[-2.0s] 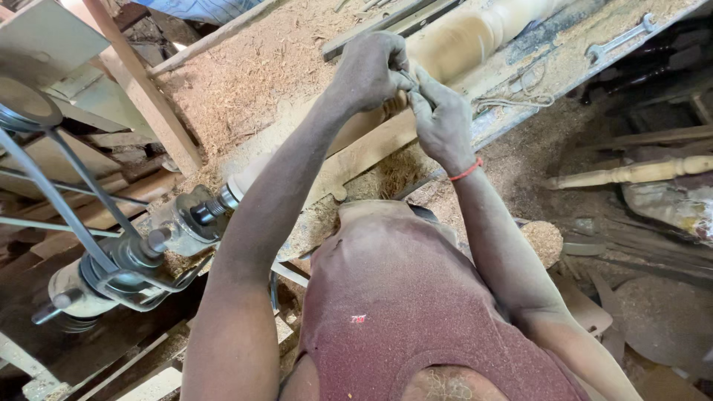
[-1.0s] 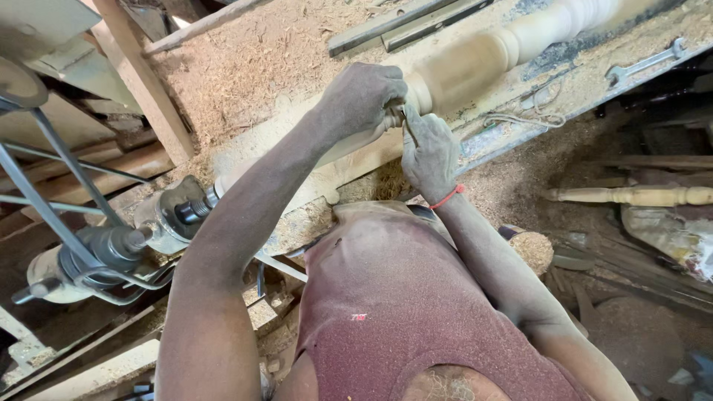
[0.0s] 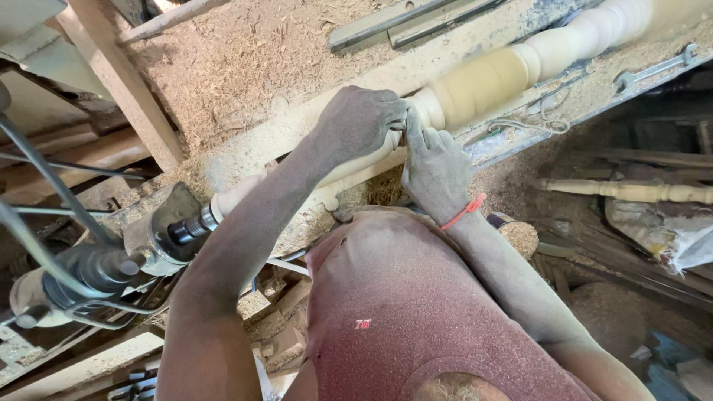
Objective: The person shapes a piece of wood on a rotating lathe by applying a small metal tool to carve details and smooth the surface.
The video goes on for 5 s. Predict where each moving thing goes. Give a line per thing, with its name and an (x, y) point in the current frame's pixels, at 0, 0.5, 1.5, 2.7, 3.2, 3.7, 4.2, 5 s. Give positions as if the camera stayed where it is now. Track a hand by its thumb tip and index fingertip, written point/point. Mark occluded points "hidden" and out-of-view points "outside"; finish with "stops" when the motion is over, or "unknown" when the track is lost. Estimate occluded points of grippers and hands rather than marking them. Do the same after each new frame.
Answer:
small folded piece of sandpaper: (403, 131) (396, 124) (389, 116) (435, 201) (460, 200) outside outside outside
left hand: (385, 117)/(401, 116) (383, 114)/(396, 110) (379, 115)/(379, 110) (384, 128)/(390, 82) (409, 129)/(394, 85) (395, 157)/(386, 122) (419, 169)/(400, 136) (430, 154)/(412, 119)
right hand: (412, 150)/(413, 105) (411, 150)/(406, 100) (405, 128)/(398, 84) (438, 216)/(436, 189) (467, 218)/(461, 185) outside outside outside

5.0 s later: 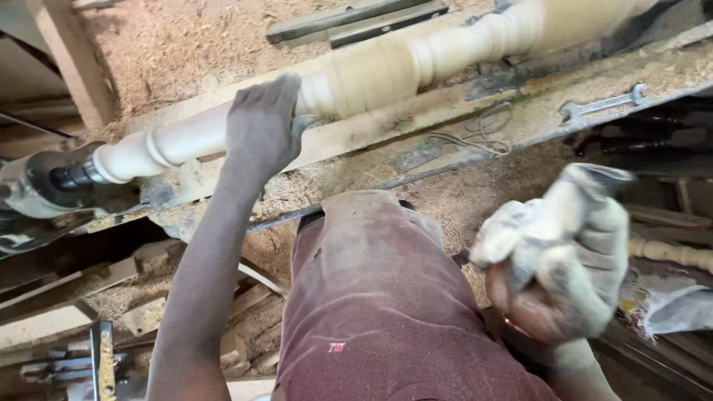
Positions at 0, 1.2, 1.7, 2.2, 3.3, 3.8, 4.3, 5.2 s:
small folded piece of sandpaper: (585, 195) (306, 97) (304, 97) (305, 64) (306, 104) (303, 107) (301, 108) (291, 98)
left hand: (311, 120)/(293, 83) (307, 96)/(300, 84) (294, 92)/(293, 84) (304, 63)/(296, 52) (310, 94)/(299, 85) (302, 96)/(292, 85) (301, 97)/(289, 88) (293, 88)/(285, 82)
right hand: (535, 234)/(547, 174) (309, 113)/(312, 82) (309, 115)/(309, 83) (305, 80)/(303, 55) (304, 109)/(308, 85) (302, 120)/(306, 89) (302, 130)/(308, 89) (293, 112)/(297, 82)

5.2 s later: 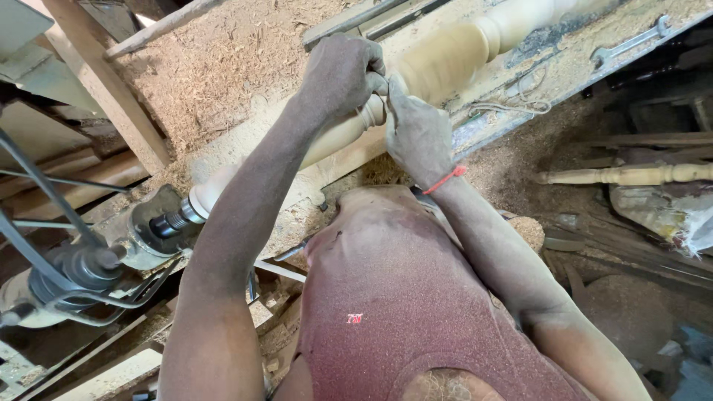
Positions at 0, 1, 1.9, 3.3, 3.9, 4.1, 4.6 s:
small folded piece of sandpaper: (385, 95) (403, 106) (409, 89) (422, 86) (432, 86) (434, 83) (472, 72)
left hand: (385, 83)/(377, 78) (393, 97)/(391, 94) (385, 90)/(400, 89) (411, 88)/(419, 85) (428, 94)/(430, 73) (433, 96)/(435, 73) (458, 74)/(472, 47)
right hand: (391, 109)/(394, 77) (408, 124)/(411, 84) (419, 129)/(419, 78) (435, 122)/(432, 77) (441, 108)/(446, 62) (442, 112)/(446, 64) (479, 91)/(475, 70)

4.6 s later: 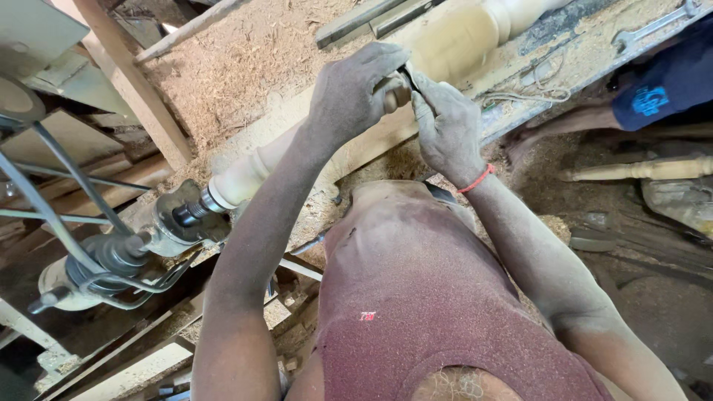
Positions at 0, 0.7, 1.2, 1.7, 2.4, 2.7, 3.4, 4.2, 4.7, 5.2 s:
small folded piece of sandpaper: (409, 78) (410, 90) (409, 94) (405, 94) (454, 114) (431, 108) (408, 90) (397, 88) (394, 81) (392, 65)
left hand: (396, 82)/(405, 54) (404, 80)/(400, 70) (403, 81)/(395, 75) (406, 84)/(392, 75) (432, 84)/(422, 75) (419, 90)/(412, 78) (400, 98)/(399, 87) (395, 101)/(390, 88) (392, 93)/(385, 85) (385, 69)/(387, 65)
right hand: (418, 97)/(413, 76) (407, 98)/(411, 73) (401, 99)/(406, 73) (401, 103)/(407, 68) (442, 125)/(449, 86) (430, 119)/(430, 84) (417, 125)/(412, 79) (414, 128)/(405, 76) (413, 123)/(405, 69) (416, 92)/(402, 42)

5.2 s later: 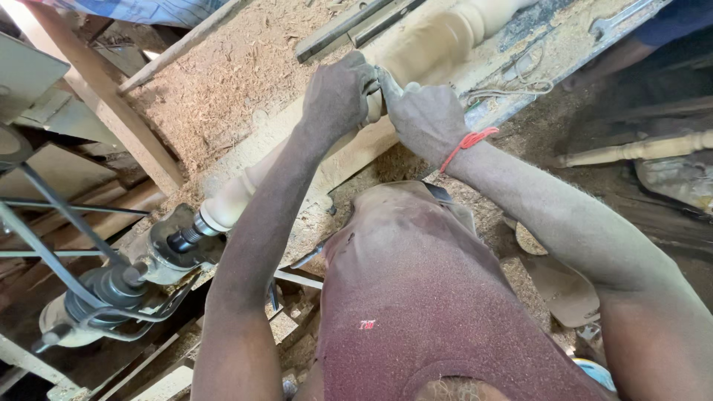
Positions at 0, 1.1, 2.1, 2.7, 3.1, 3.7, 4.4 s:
small folded piece of sandpaper: (377, 80) (558, 82) (519, 77) (489, 69) (473, 77) (465, 72) (460, 62)
left hand: (370, 84)/(372, 81) (385, 154)/(352, 93) (506, 117)/(476, 52) (480, 71)/(481, 53) (465, 60)/(467, 52) (447, 51)/(457, 42) (437, 52)/(451, 48)
right hand: (402, 105)/(384, 58) (570, 102)/(574, 69) (547, 96)/(525, 90) (506, 102)/(506, 64) (480, 94)/(475, 79) (481, 85)/(479, 59) (476, 86)/(475, 54)

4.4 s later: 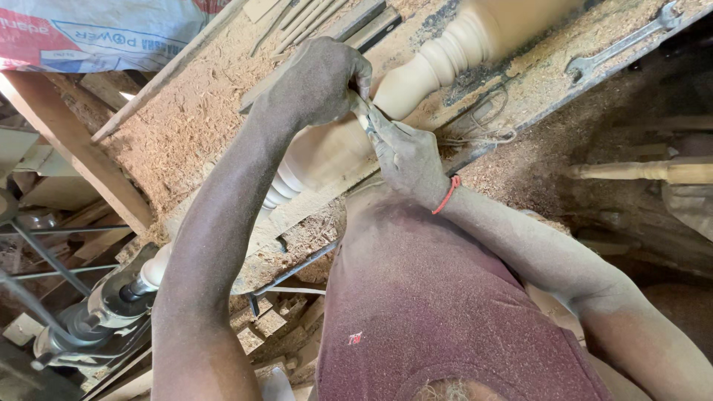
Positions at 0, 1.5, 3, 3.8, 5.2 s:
left hand: (347, 98)/(357, 95) (345, 96)/(352, 94) (363, 101)/(363, 90) (341, 92)/(345, 86) (361, 84)/(364, 81)
right hand: (375, 134)/(370, 104) (375, 135)/(364, 104) (384, 129)/(378, 111) (366, 128)/(360, 98) (380, 116)/(374, 95)

